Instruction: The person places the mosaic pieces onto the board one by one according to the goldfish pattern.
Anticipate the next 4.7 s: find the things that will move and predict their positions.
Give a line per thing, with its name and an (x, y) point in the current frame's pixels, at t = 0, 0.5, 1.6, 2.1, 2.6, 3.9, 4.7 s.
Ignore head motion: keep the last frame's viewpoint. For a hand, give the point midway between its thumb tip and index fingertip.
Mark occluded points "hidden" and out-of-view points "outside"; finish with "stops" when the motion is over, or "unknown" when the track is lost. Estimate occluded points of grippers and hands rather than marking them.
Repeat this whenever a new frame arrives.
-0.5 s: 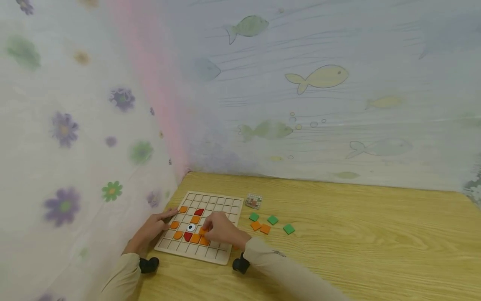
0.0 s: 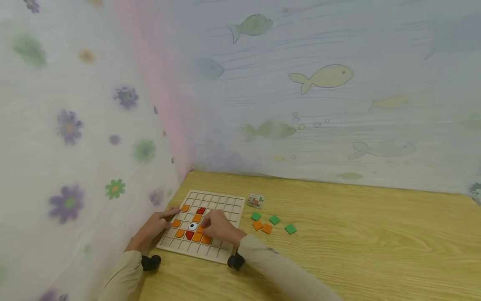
orange square tile: (267, 228) (267, 228) hidden (266, 227) (266, 229) (259, 232) (230, 230)
right hand: (200, 229) (199, 229) (240, 225) (260, 229) (262, 230) (256, 233) (227, 232)

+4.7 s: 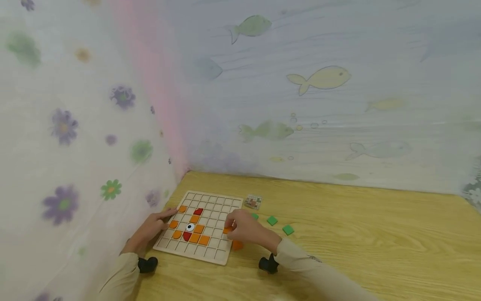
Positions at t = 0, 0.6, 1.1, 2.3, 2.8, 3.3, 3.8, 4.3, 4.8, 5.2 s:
orange square tile: (228, 231) (210, 231) stops
orange square tile: (238, 245) (238, 245) hidden hidden (238, 246) (238, 245) (238, 246) (240, 243) (232, 234) (220, 229)
right hand: (225, 233) (206, 233) (205, 231) (223, 241) (237, 247) (236, 248) (233, 249) (239, 246) (228, 234) (217, 230)

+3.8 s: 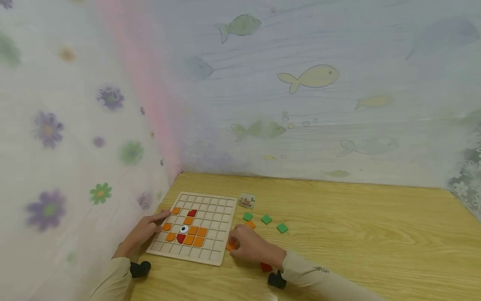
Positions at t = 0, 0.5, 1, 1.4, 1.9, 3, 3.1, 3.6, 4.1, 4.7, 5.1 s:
orange square tile: (232, 246) (234, 243) (226, 234) (214, 229) (204, 225) (197, 222) stops
right hand: (227, 249) (233, 246) (223, 235) (211, 230) (200, 226) (194, 222) (196, 222) (210, 222) (228, 223) (245, 229) (250, 230)

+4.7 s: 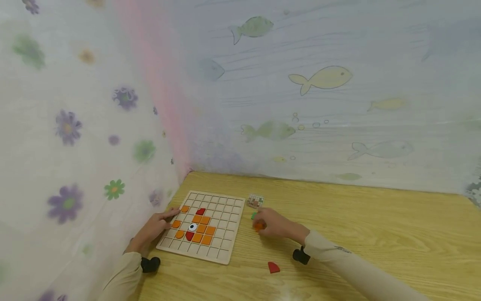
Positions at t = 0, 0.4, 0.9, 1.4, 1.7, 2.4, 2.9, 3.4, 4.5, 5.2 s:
orange square tile: (258, 226) (261, 229) (262, 230) (261, 231) (256, 229) (237, 224) (221, 221) (213, 222) stops
right hand: (253, 229) (257, 231) (259, 231) (259, 230) (255, 227) (234, 224) (218, 222) (211, 222) (238, 229) (264, 256)

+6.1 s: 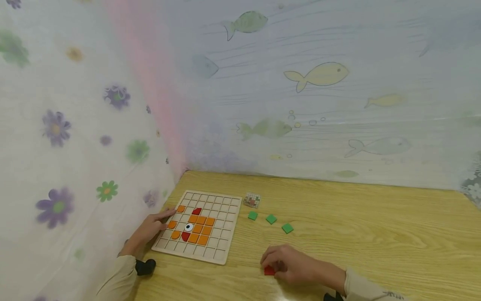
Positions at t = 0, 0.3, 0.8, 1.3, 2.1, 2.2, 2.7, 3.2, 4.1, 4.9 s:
red quarter-circle tile: (269, 270) (268, 273) (267, 275) (266, 276) (259, 274) (256, 271) (242, 258) (226, 246) (212, 241) (212, 241)
right hand: (265, 272) (264, 276) (261, 275) (259, 277) (255, 275) (253, 272) (238, 258) (223, 246) (209, 241) (227, 236)

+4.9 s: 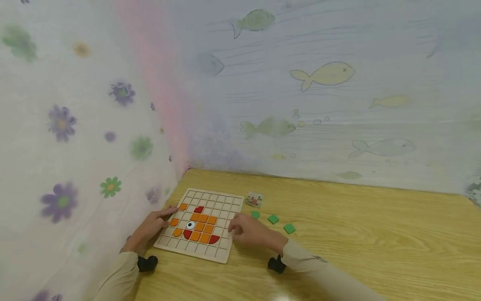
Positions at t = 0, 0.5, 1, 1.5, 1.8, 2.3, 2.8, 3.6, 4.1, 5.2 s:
green square tile: (289, 228) (289, 228) (289, 228) (289, 229) (289, 228) (287, 226) (273, 218) (246, 207) (233, 206) (226, 209)
right hand: (229, 235) (260, 231) (284, 231) (284, 231) (284, 230) (284, 227) (270, 218) (243, 208) (229, 206) (223, 207)

